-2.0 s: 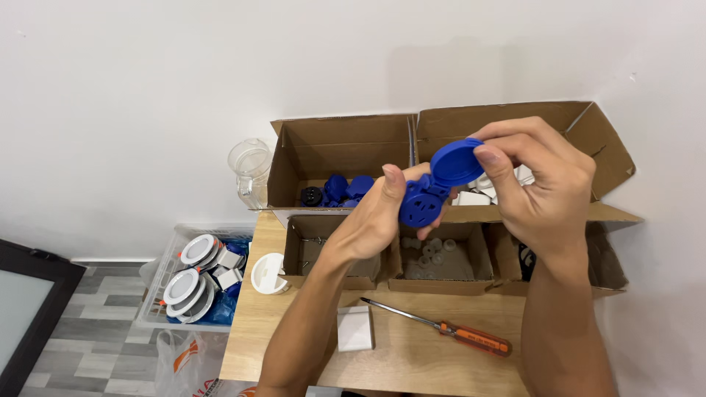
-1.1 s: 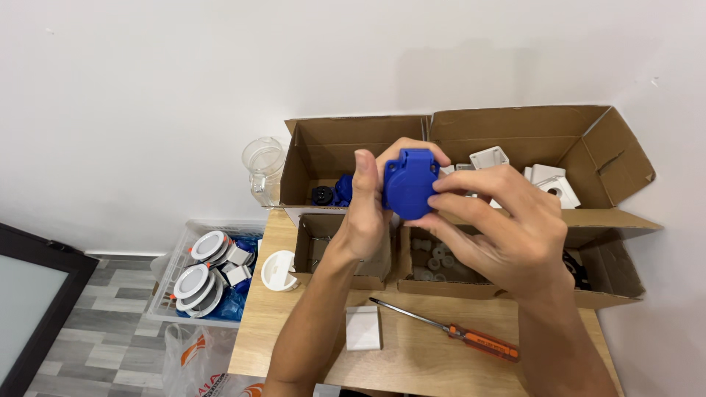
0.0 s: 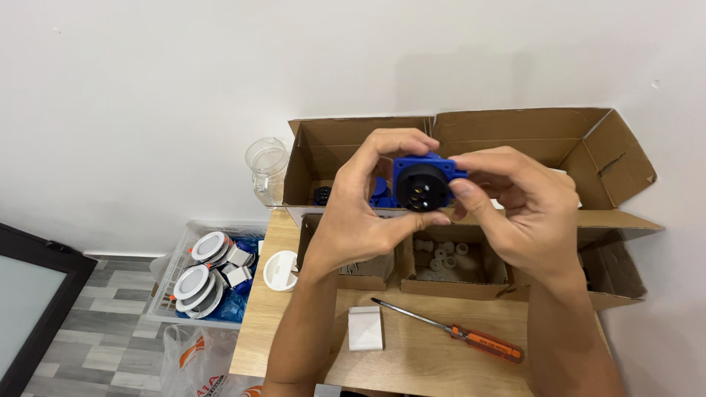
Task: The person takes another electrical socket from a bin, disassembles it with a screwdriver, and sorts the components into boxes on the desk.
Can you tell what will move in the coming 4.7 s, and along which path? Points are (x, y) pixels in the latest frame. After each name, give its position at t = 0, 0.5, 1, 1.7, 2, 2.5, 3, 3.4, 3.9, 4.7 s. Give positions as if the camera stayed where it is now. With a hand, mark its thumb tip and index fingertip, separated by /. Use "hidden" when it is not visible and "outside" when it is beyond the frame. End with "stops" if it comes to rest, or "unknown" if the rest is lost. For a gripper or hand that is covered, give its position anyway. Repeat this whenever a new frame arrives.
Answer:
blue socket with flip lid and black back: (425, 182) (428, 177) (435, 185) (432, 187) (431, 190) (421, 184) (381, 166) hidden hidden hidden
white plastic socket housing: (365, 329) (365, 329) (365, 329) (365, 329) (365, 329) (365, 329) (365, 329) (357, 328) (392, 251) (434, 192)
left hand: (450, 218)/(426, 151) (433, 207)/(426, 159) (415, 207)/(425, 159) (426, 208)/(429, 153) (429, 220)/(430, 165) (416, 205)/(408, 184) (392, 189)/(369, 169) (386, 174)/(359, 173) (399, 156)/(379, 162) (418, 219)/(407, 142)
right hand: (457, 185)/(456, 164) (454, 197)/(463, 180) (447, 209)/(461, 156) (455, 192)/(468, 205) (463, 192)/(467, 217) (451, 187)/(439, 217) (372, 338)/(356, 310) (372, 347)/(346, 308) (401, 291)/(400, 228) (431, 244)/(472, 173)

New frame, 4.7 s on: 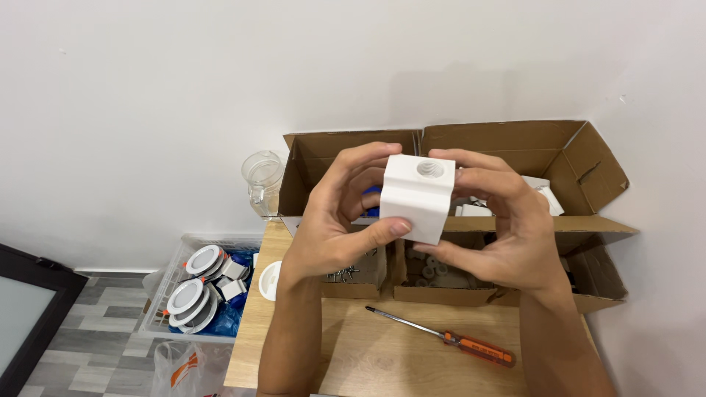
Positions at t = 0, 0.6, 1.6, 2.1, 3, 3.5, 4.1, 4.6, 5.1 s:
white plastic socket housing: (417, 196) (424, 206) (434, 208) (430, 203) (418, 188) (406, 196) (420, 198) (427, 207) (419, 204)
left hand: (406, 224)/(394, 153) (389, 225)/(409, 226) (427, 247)/(418, 186) (423, 259)/(404, 169) (421, 226)/(399, 175) (418, 254)/(387, 144) (422, 229)/(413, 171) (429, 250)/(408, 168) (422, 240)/(408, 155)
right hand: (419, 249)/(454, 180) (456, 230)/(469, 170) (452, 309)/(474, 164) (433, 236)/(446, 164) (452, 249)/(446, 138) (423, 240)/(441, 155) (440, 252)/(454, 155) (439, 248)/(454, 170) (426, 246)/(452, 206)

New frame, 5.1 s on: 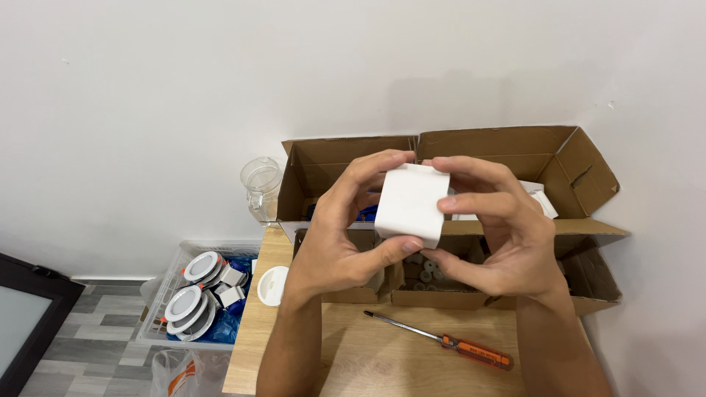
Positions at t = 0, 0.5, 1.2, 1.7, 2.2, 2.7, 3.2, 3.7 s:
white plastic socket housing: (413, 204) (398, 190) (407, 195) (418, 201) (442, 198) (437, 194) (457, 206) (468, 180)
left hand: (418, 242)/(404, 160) (412, 222)/(397, 148) (398, 213)/(396, 148) (421, 244)/(408, 167) (422, 231)/(406, 169) (430, 241)/(406, 158) (425, 233)/(451, 211) (427, 195)/(413, 176)
right hand: (423, 248)/(447, 209) (416, 220)/(409, 214) (426, 224)/(433, 166) (448, 225)/(432, 162) (457, 235)/(476, 191) (429, 223)/(459, 221) (479, 225)/(479, 150) (447, 201)/(461, 150)

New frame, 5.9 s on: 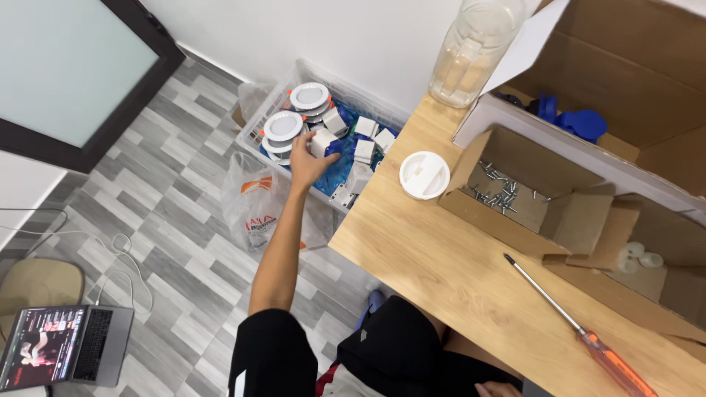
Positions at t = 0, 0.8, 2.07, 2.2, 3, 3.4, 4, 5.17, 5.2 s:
assembled white socket with blue lid: (324, 143) (498, 319) (528, 337) (531, 331) (522, 333) (518, 326) stops
small white rubber grommet: hidden (519, 323) (546, 330) (549, 331) hidden hidden hidden (650, 395) outside
left hand: (337, 155)/(317, 132) (503, 369)/(511, 312) (531, 373)/(538, 315) (522, 370)/(537, 313) (523, 371)/(540, 316) (524, 369)/(538, 315) (530, 374)/(539, 317) (530, 373)/(533, 314) (530, 374)/(534, 314)
right hand: (479, 387)/(477, 390) outside (561, 355)/(549, 328) (540, 354)/(560, 313) (555, 348)/(541, 342) (539, 332)/(542, 325) (543, 337)/(547, 327) outside/(647, 389) outside/(654, 393)

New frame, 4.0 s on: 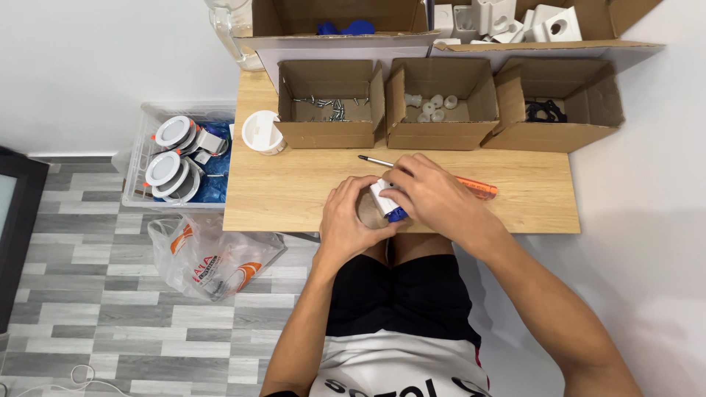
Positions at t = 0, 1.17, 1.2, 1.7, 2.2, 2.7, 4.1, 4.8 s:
small white rubber grommet: hidden (435, 176) (438, 177) (444, 182) (468, 169) (475, 134) hidden hidden
orange-handled screwdriver: (466, 183) (466, 183) (466, 183) (466, 183) (466, 183) (466, 183) (443, 179) (489, 227)
left hand: (399, 225)/(378, 180) (400, 224)/(377, 181) (400, 225)/(377, 181) (401, 223)/(377, 181) (401, 224)/(377, 180) (401, 228)/(377, 179) (398, 220)/(394, 183) (396, 214)/(390, 185)
right hand: (387, 192)/(388, 184) (426, 190)/(429, 173) (428, 192)/(432, 172) (430, 195)/(437, 178) (459, 179)/(477, 162) (473, 132)/(472, 119) (470, 208)/(470, 187) (550, 236)/(543, 233)

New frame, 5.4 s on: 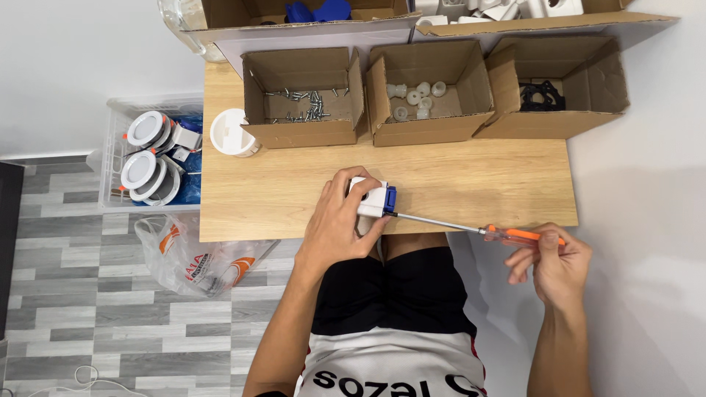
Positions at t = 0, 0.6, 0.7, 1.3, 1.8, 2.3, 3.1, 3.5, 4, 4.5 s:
orange-handled screwdriver: (483, 230) (481, 226) (481, 224) (478, 226) (481, 222) (483, 221) (481, 216) (485, 225) (485, 232) (487, 231)
right hand: (548, 227)/(519, 246) (524, 239)/(524, 226) (518, 246)/(526, 229) (520, 226)/(508, 228) (516, 247)/(517, 210) (518, 247)/(527, 237) (521, 241)/(521, 210) (521, 241)/(523, 228) (518, 236)/(515, 221) (520, 253)/(532, 253)

